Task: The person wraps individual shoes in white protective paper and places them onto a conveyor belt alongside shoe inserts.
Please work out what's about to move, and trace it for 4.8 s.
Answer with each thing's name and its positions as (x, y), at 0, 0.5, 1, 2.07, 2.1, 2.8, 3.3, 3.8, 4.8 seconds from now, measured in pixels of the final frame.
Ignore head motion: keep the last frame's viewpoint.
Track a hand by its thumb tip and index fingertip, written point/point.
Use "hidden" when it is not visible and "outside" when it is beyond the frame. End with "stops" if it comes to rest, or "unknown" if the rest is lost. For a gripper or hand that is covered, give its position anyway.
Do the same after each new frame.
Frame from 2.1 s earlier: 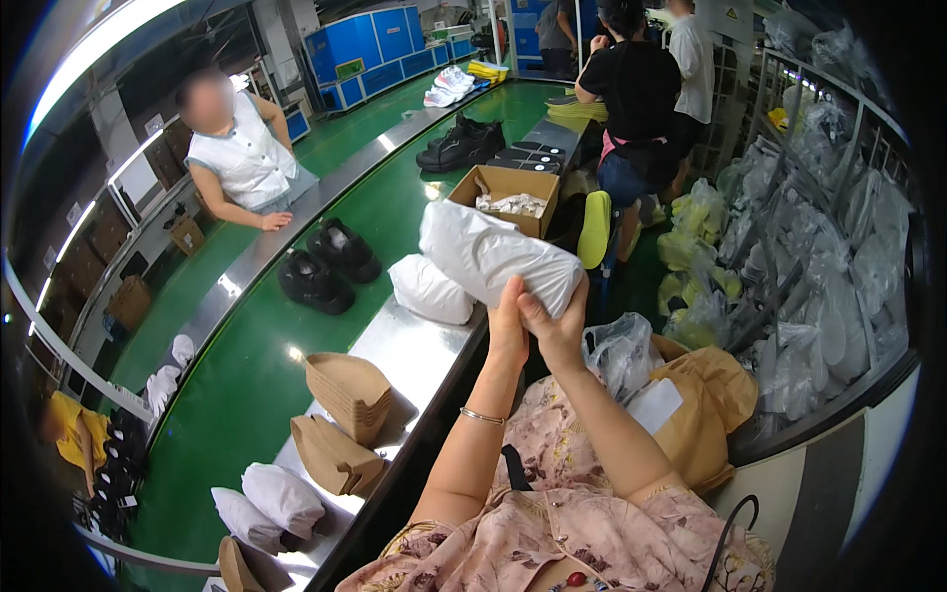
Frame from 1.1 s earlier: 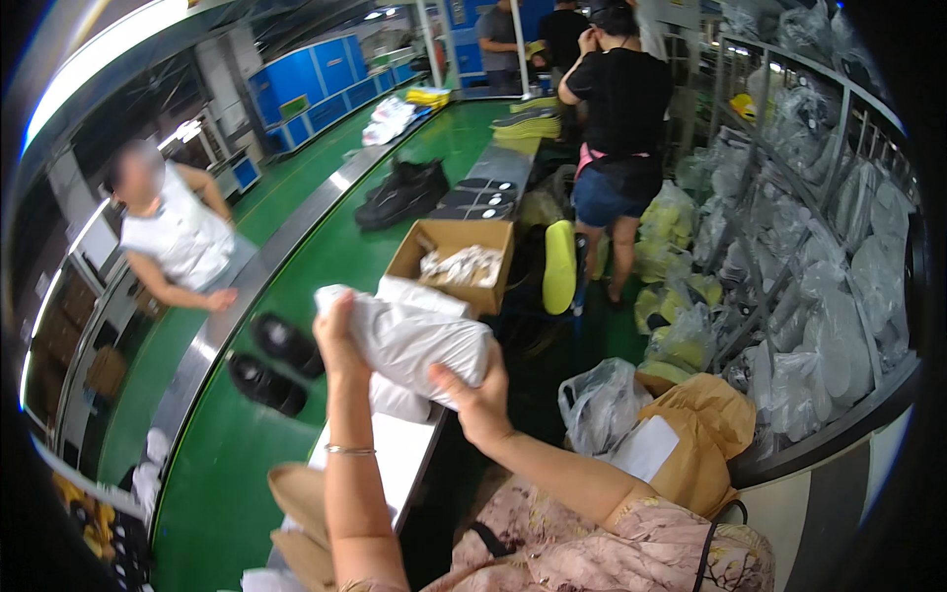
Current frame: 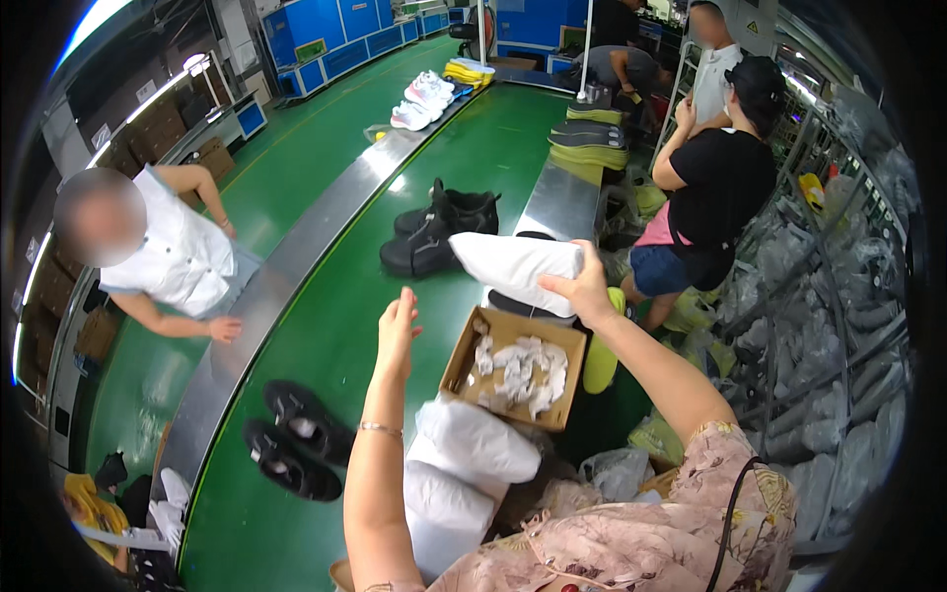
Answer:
white paper shoe stuffing: (518, 268) (549, 229) (551, 231) (534, 230) (533, 229) (441, 298) (426, 312) (430, 316) hidden
black sneaker: (432, 252) (432, 252) (432, 253) (433, 258) (432, 257) (403, 316) (391, 322) (393, 321) (404, 316)
left hand: (411, 290)/(417, 298) (470, 258)/(467, 270) (475, 246)/(478, 254) (429, 247)/(423, 245) (428, 245)/(423, 244) (413, 298)/(405, 303) (406, 300)/(399, 300) (406, 303)/(401, 305) (348, 300)/(333, 293)
right hand: (544, 281)/(567, 248) (566, 230)/(578, 209) (570, 230)/(577, 210) (556, 229)/(559, 209) (555, 230)/(557, 209) (457, 293)/(440, 266) (421, 320)/(410, 293) (432, 327)/(414, 301) (354, 379)/(322, 343)

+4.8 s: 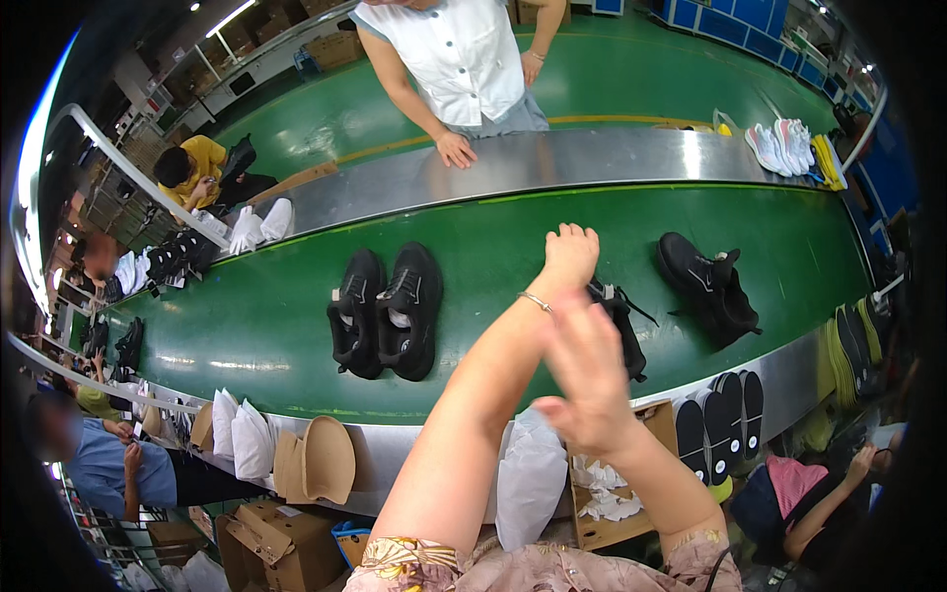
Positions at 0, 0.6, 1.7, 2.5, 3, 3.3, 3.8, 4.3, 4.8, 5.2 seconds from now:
white paper shoe stuffing: (530, 477) (530, 477) (533, 472) (566, 460) (641, 350) (720, 325) (764, 323) (709, 285) (689, 297) (690, 291)
black sneaker: (614, 326) (570, 309) stops
black sneaker: (707, 289) (707, 289) (707, 289) (707, 289) (707, 289) (707, 289) (675, 268) (675, 277) (663, 286) (660, 288)
left hand: (587, 259)/(582, 238) (540, 331)/(535, 310) (515, 477)/(500, 462) (557, 419)/(582, 416) (599, 312)/(608, 308) (694, 293)/(680, 289) (706, 295)/(708, 286) (700, 251)/(690, 251) (692, 276)/(685, 275) (692, 278)/(686, 277)
right hand: (525, 411)/(536, 336) (569, 362)/(564, 337) (513, 501)/(553, 474) (609, 418)/(577, 412) (653, 413)/(658, 371) (695, 373)/(714, 361) (759, 355)/(775, 336) (700, 311)/(711, 293) (684, 312)/(695, 289) (682, 303)/(692, 275)

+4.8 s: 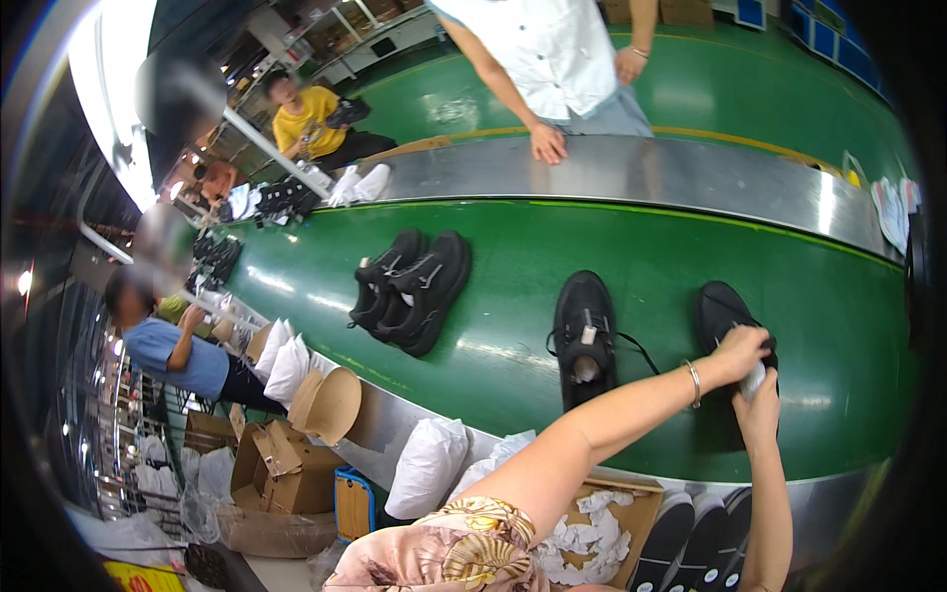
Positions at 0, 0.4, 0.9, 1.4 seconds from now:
right hand: (745, 393)/(769, 370) (750, 381)/(775, 350) (743, 388)/(757, 364) (732, 372)/(744, 354)

